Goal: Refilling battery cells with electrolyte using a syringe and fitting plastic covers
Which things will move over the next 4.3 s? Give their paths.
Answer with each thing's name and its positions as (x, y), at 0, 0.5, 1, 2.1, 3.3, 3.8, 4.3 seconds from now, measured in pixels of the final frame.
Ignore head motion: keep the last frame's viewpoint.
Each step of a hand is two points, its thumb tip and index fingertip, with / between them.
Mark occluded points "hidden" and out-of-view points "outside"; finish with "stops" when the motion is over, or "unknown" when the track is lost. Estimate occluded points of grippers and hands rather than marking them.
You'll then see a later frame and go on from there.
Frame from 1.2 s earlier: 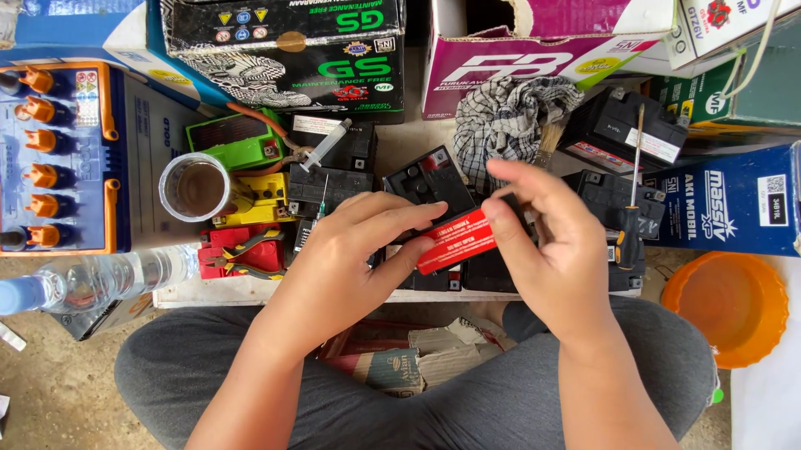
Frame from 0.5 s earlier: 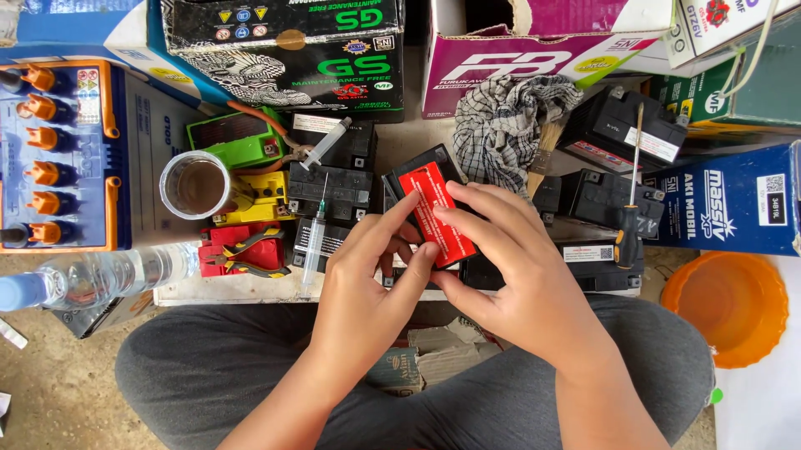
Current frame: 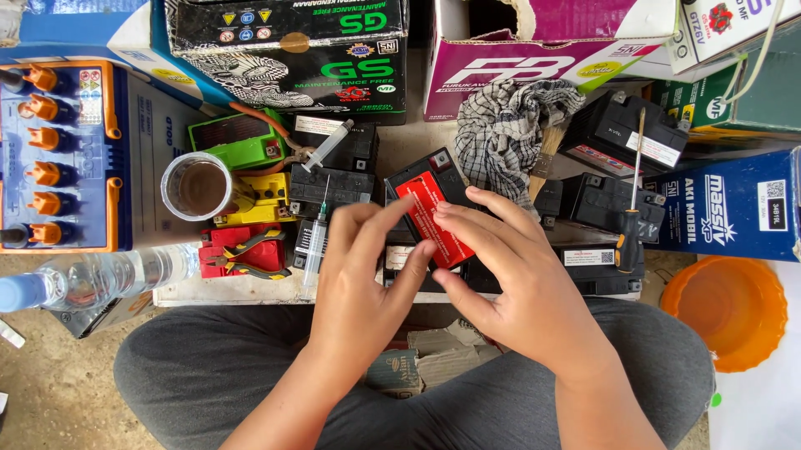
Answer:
black and white checkered cloth: (509, 130) (509, 130) (509, 130) (514, 134) (538, 206) (552, 250) (531, 177)
left hand: (426, 246)/(411, 195) (425, 234)/(404, 174) (426, 231)/(408, 173) (471, 279)/(427, 170) (467, 274)/(429, 170) stops
right hand: (437, 276)/(436, 215) (460, 246)/(463, 186) (461, 243)/(459, 188) (522, 157)/(530, 135) (546, 223)/(533, 181) (564, 244)/(545, 217) (538, 197)/(521, 143)

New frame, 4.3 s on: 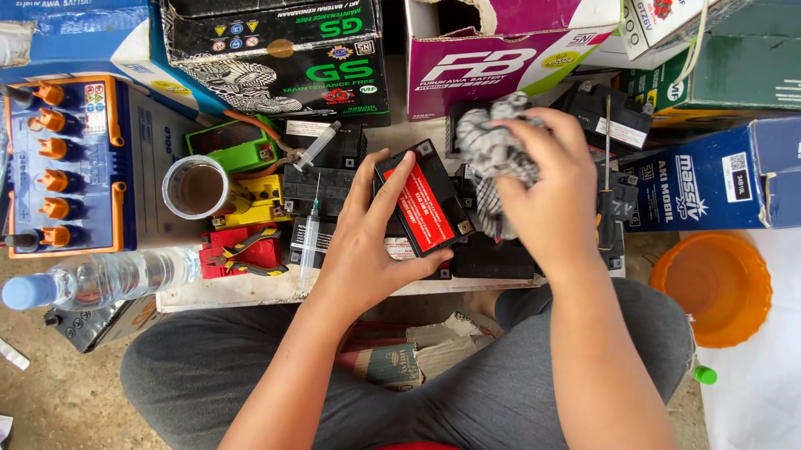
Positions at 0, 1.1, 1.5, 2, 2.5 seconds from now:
red plastic battery cover: (419, 206) (402, 172) (391, 132) (409, 151) (396, 139)
small black battery: (425, 200) (404, 169) (391, 126) (410, 145) (399, 134)
black and white checkered cloth: (501, 156) (449, 177) stops
left hand: (448, 255)/(409, 155) (363, 292)/(335, 236) (348, 282)/(327, 238) (351, 275)/(342, 236) (357, 291)/(352, 253)
right hand: (511, 176)/(491, 127) (391, 212)/(380, 98) (399, 164)/(363, 80) (416, 176)/(380, 119) (399, 155)/(380, 100)

